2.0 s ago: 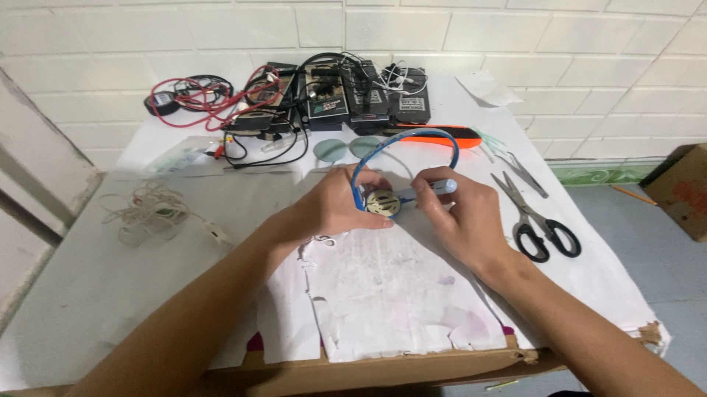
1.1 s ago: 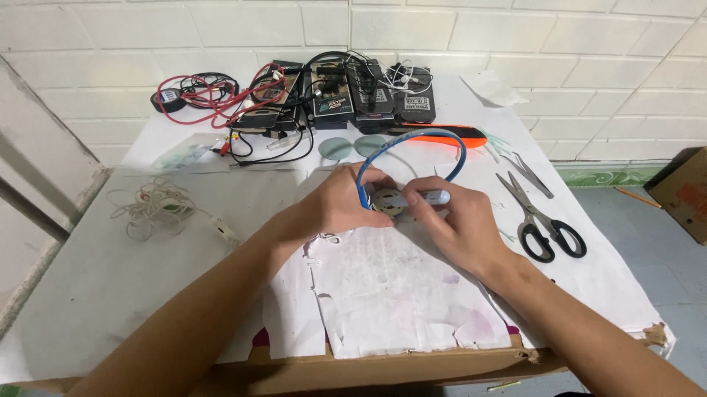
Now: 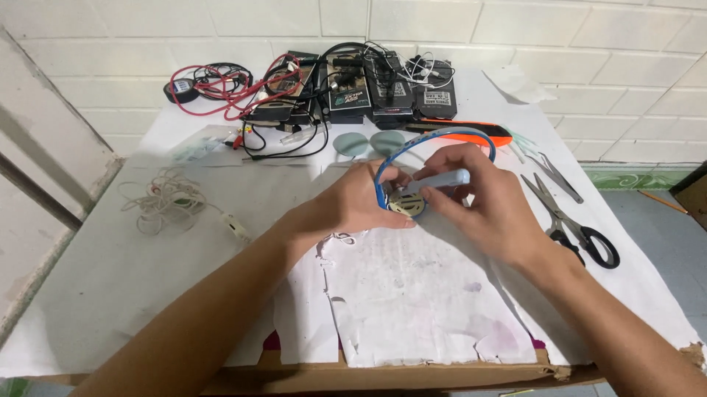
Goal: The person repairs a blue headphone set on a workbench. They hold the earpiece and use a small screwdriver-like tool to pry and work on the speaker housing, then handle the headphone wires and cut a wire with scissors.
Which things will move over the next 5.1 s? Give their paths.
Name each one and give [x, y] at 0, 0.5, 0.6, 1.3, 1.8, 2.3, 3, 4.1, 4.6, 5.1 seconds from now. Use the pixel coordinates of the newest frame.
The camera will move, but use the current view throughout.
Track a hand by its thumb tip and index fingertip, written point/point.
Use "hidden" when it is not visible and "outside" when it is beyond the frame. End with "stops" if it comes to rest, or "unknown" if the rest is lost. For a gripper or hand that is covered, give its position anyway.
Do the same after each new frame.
light blue craft knife: [433, 183] [428, 183] [429, 183] [449, 180] [439, 186] [451, 183] [459, 180] [458, 186] [450, 188] [451, 183]
right hand: [427, 193]/[433, 162] [421, 195]/[421, 174] [421, 198]/[422, 176] [438, 191]/[448, 168] [432, 198]/[437, 177] [440, 187]/[456, 172] [454, 181]/[458, 170] [443, 187]/[445, 176] [438, 190]/[441, 181] [448, 180]/[443, 175]

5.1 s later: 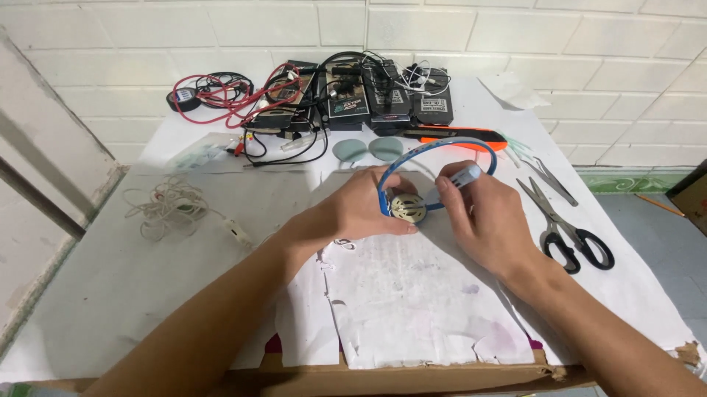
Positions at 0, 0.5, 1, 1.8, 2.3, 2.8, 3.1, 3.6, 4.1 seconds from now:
light blue craft knife: [449, 186] [442, 195] [441, 192] [460, 188] [445, 194] [442, 197] [435, 193] [429, 209] [465, 202]
right hand: [445, 184]/[441, 179] [432, 196]/[431, 190] [434, 195]/[431, 190] [458, 185]/[450, 179] [439, 192]/[436, 191] [437, 199]/[433, 191] [433, 196]/[427, 193] [422, 206]/[417, 196] [454, 200]/[460, 200]

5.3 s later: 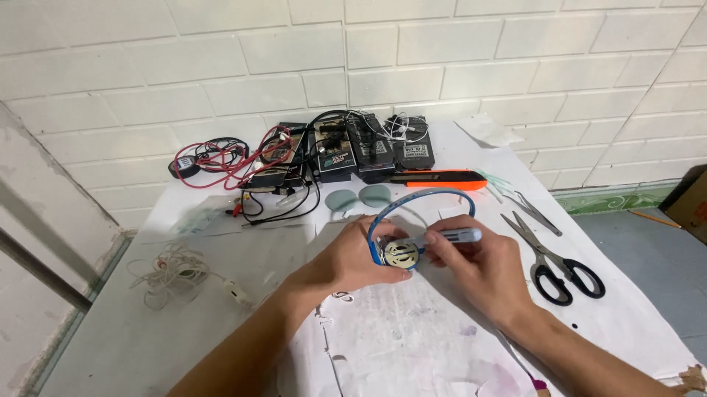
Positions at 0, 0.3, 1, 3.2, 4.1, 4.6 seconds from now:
blue headphones: [413, 233] [413, 232] [421, 230] [345, 228] [345, 228] [393, 252]
light blue craft knife: [444, 238] [443, 249] [446, 269] [485, 263] stops
clear plastic packet with blue print: [203, 216] [203, 216] [203, 216] [172, 212] [193, 222] [193, 222]
left hand: [408, 277]/[410, 249] [408, 277]/[409, 242] [412, 275]/[403, 245] [238, 217]/[183, 213] [298, 201]/[268, 229] [356, 251]/[340, 232]
right hand: [429, 240]/[429, 242] [421, 251]/[430, 253] [468, 277]/[453, 268] [580, 242]/[565, 213] [492, 230]/[501, 236] [423, 237]/[427, 242]

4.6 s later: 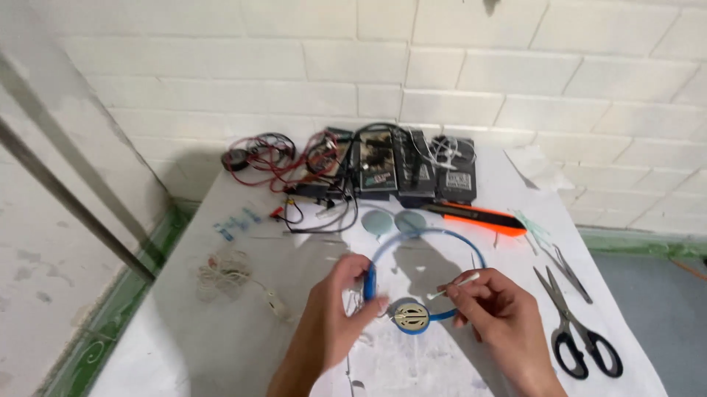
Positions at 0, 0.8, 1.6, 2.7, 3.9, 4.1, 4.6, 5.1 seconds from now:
blue headphones: [419, 290] [440, 318] [441, 315] [439, 303] [433, 256] [438, 257] [441, 248] [429, 224]
white cotton swab: [454, 286] [448, 313] [440, 332] [431, 309] [431, 272] [436, 272] [440, 268] [422, 235]
left hand: [388, 299]/[375, 274] [431, 355]/[402, 324] [427, 343]/[407, 316] [434, 352]/[403, 320] [432, 315]/[402, 283] [435, 312]/[404, 283] [430, 306]/[407, 272] [419, 270]/[394, 244]
right hand: [452, 290]/[455, 296] [442, 322]/[441, 319] [433, 331]/[430, 333] [432, 312]/[422, 308] [434, 276]/[428, 276] [439, 277]/[433, 271] [443, 274]/[436, 271] [423, 240]/[423, 241]

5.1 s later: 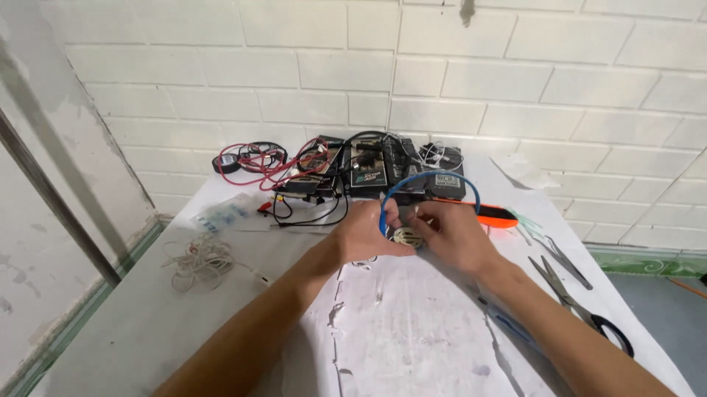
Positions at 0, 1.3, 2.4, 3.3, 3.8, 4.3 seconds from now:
white cotton swab: [413, 218] [423, 223] [421, 224] [432, 225] [426, 226] [423, 228]
left hand: [411, 254]/[384, 228] [419, 260]/[397, 235] stops
right hand: [415, 223]/[414, 226] [426, 230]/[420, 233] [423, 232]/[416, 230] [432, 233]/[428, 227] [427, 238]/[420, 230] [419, 240]/[415, 235]

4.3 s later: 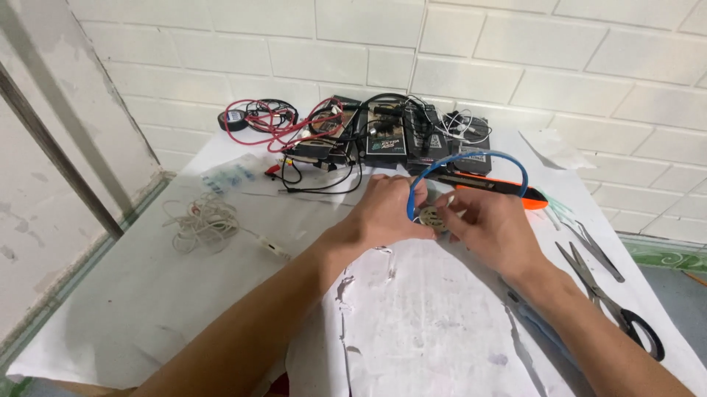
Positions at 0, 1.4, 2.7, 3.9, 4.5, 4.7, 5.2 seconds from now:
white cotton swab: [446, 204] [466, 195] [466, 204] [455, 209] [449, 210] [459, 202] [445, 210]
right hand: [441, 217]/[436, 211] [460, 198]/[465, 214] [464, 211]/[462, 218] [448, 218]/[447, 222] [442, 218]/[441, 223] [451, 204]/[447, 205] [447, 215]/[444, 206]

